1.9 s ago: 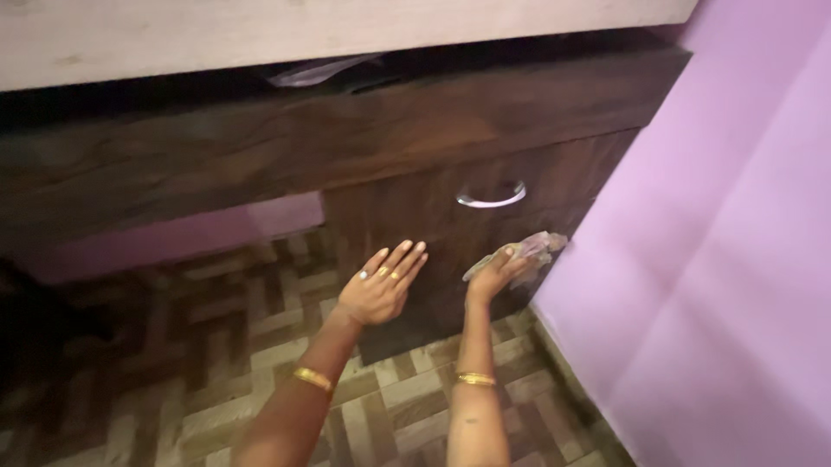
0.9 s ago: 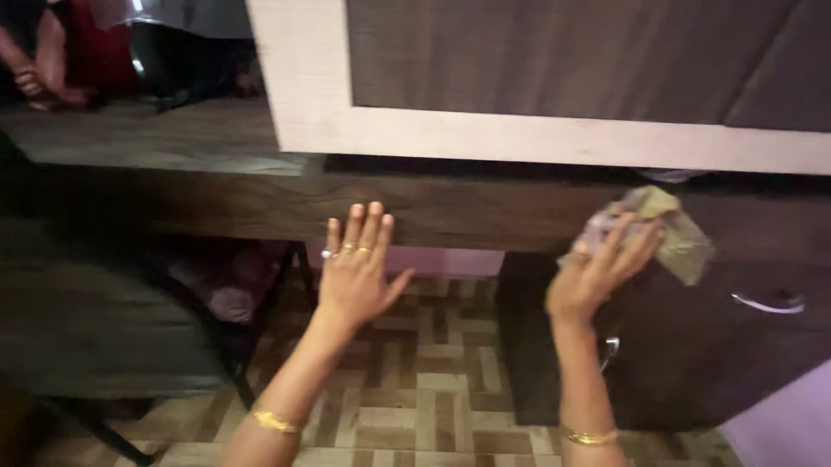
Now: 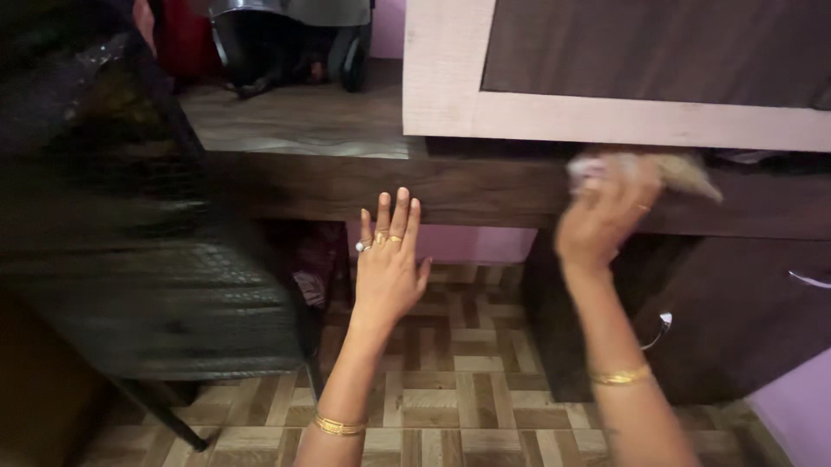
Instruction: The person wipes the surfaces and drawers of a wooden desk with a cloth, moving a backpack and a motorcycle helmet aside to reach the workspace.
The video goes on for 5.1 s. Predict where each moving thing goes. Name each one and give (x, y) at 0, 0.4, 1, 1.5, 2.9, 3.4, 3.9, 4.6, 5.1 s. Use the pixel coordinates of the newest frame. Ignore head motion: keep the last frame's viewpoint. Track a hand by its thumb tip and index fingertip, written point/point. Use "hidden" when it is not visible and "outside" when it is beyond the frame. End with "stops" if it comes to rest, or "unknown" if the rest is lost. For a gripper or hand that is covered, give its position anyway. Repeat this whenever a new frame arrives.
crumpled beige and pink cloth: (639, 175) (356, 148) (553, 167) (496, 169) (610, 180) (465, 165) outside outside outside
left hand: (428, 259)/(413, 199) (365, 229)/(326, 185) (381, 255)/(365, 193) (383, 245)/(358, 193) (411, 250)/(367, 197) (411, 248)/(371, 191) (410, 255)/(392, 191) (403, 261)/(391, 199) (402, 266)/(391, 204)
right hand: (594, 177)/(604, 156) (367, 164)/(357, 143) (516, 168)/(522, 157) (479, 178)/(474, 164) (558, 189)/(585, 160) (467, 195)/(451, 176) outside outside unknown

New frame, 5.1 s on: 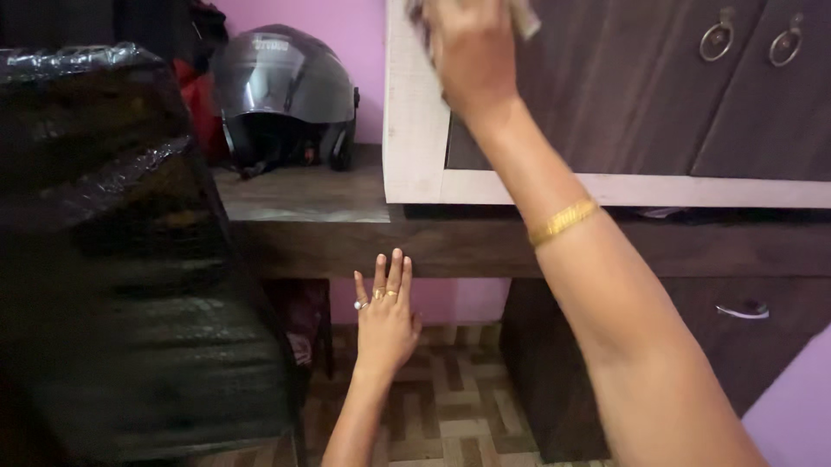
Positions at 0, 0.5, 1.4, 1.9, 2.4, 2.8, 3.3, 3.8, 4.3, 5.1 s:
crumpled beige and pink cloth: (464, 24) outside (559, 228) (599, 222) (653, 239) (730, 238) (532, 229) (570, 232) (573, 225) (636, 200)
left hand: (415, 318)/(405, 261) (419, 317)/(409, 260) (421, 314)/(411, 263) (434, 311)/(406, 258) (447, 295)/(395, 258) (452, 303)/(415, 254) (449, 311)/(437, 255) stops

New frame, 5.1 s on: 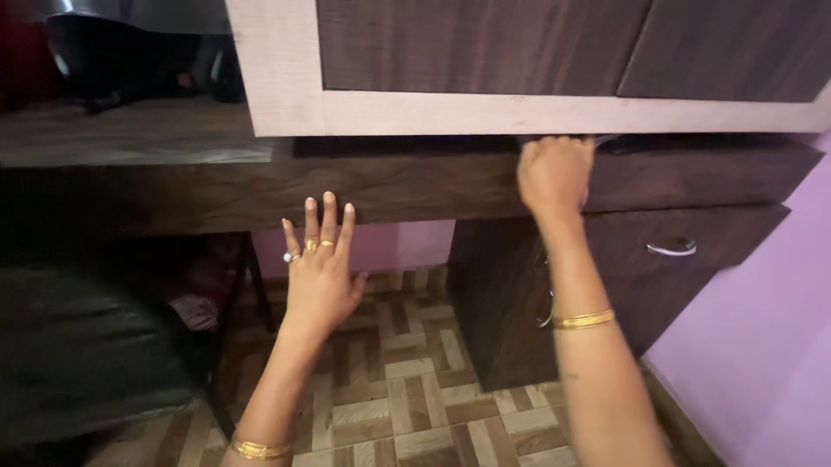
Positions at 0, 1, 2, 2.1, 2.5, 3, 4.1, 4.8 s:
crumpled beige and pink cloth: (556, 141) (516, 166) (453, 154) (477, 153) (691, 158) (682, 142) (495, 188) (447, 281)
left hand: (360, 272)/(346, 206) (358, 267)/(340, 202) (357, 269)/(333, 207) (357, 267)/(332, 207) (355, 269)/(327, 207) (358, 272)/(323, 208) (359, 278)/(323, 214) (435, 287)/(410, 227)
right hand: (530, 139)/(534, 154) (577, 153)/(576, 145) (472, 161)/(473, 146) (500, 164)/(497, 147) (689, 186)/(702, 173) (663, 146)/(671, 133) (524, 185)/(508, 176) (469, 254)/(457, 268)

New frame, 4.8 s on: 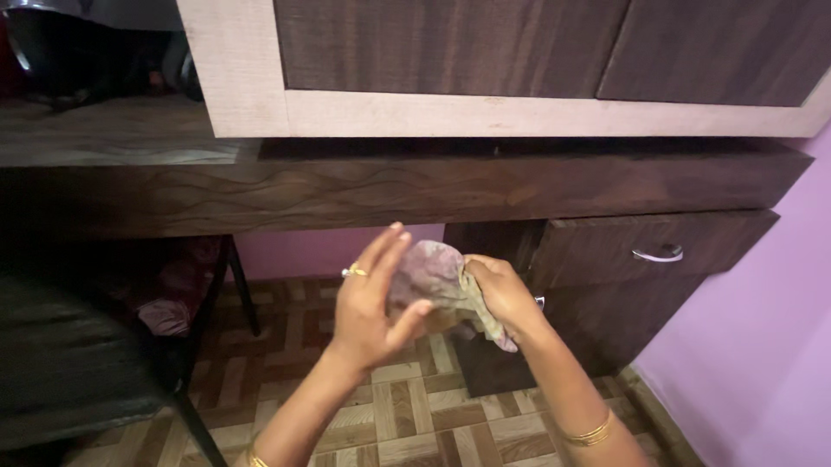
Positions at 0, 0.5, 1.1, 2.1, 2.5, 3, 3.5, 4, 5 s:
crumpled beige and pink cloth: (444, 288) (456, 275) (492, 173) (709, 161) (720, 170) (700, 173) (771, 170) (800, 159) (810, 161)
left hand: (428, 296)/(403, 235) (411, 260)/(409, 246) (405, 279)/(393, 235) (493, 294)/(504, 257) (623, 238)/(639, 193) (648, 204)/(642, 168) (657, 204)/(643, 169) (675, 196)/(643, 169) (668, 192)/(638, 166)
right hand: (466, 261)/(454, 275) (502, 248)/(459, 244) (464, 200)/(489, 175) (715, 161)/(725, 144) (721, 173)/(733, 149) (713, 195)/(699, 172) (784, 182)/(763, 167) (824, 169)/(813, 163) (808, 155)/outside

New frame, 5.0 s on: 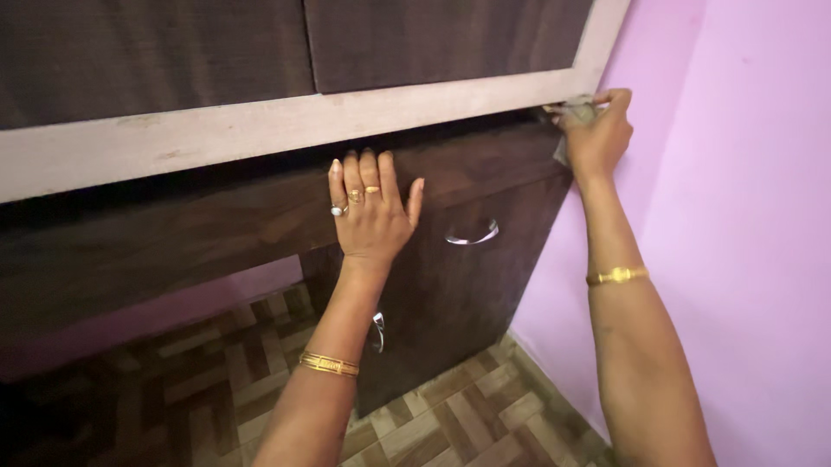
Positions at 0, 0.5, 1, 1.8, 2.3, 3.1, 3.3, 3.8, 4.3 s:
crumpled beige and pink cloth: (574, 119) (581, 110) (432, 124) outside outside outside (5, 231) (279, 188) (22, 368)
left hand: (419, 174)/(381, 149) (420, 176)/(373, 148) (375, 212)/(354, 150) (78, 340)/outside outside outside outside outside outside
right hand: (569, 114)/(606, 100) (589, 106)/(600, 97) (424, 122)/(430, 119) (30, 212)/(13, 223) outside outside (35, 221)/(24, 204) (305, 188)/(292, 178) (82, 374)/(93, 353)

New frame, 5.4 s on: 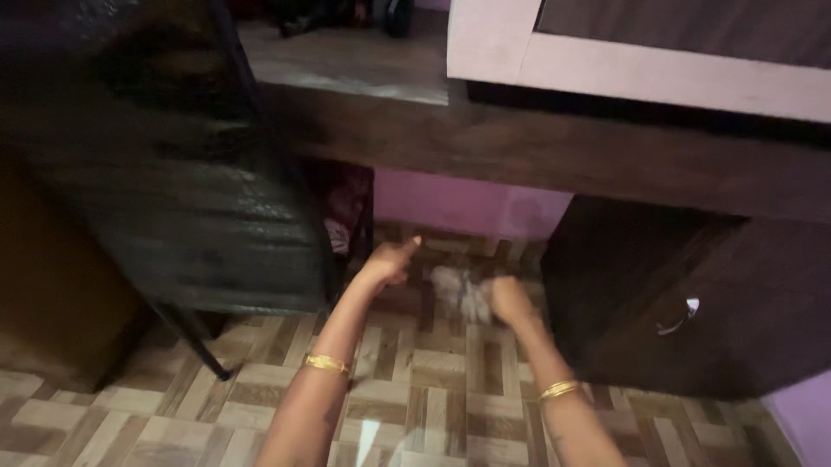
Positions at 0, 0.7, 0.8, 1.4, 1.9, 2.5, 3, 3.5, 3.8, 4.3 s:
crumpled beige and pink cloth: (462, 293) (435, 275) (432, 270) (318, 98) (296, 64) (351, 96) (349, 132) (543, 163) (723, 185) (520, 153)
left hand: (419, 239)/(411, 259) (441, 274)/(437, 250) (440, 278)/(438, 242) (388, 222)/(372, 182) (380, 229)/(374, 196) (380, 219)/(375, 203) (373, 209)/(354, 195) (446, 227)/(425, 164) (452, 217)/(431, 159) (407, 213)/(398, 154)
right hand: (479, 284)/(476, 280) (453, 267)/(450, 261) (453, 273)/(452, 265) (322, 141)/(301, 103) (216, 63)/(219, 56) (351, 103)/(352, 83) (331, 157)/(311, 122) (522, 188)/(534, 136) (701, 206)/(742, 156) (477, 164)/(504, 119)

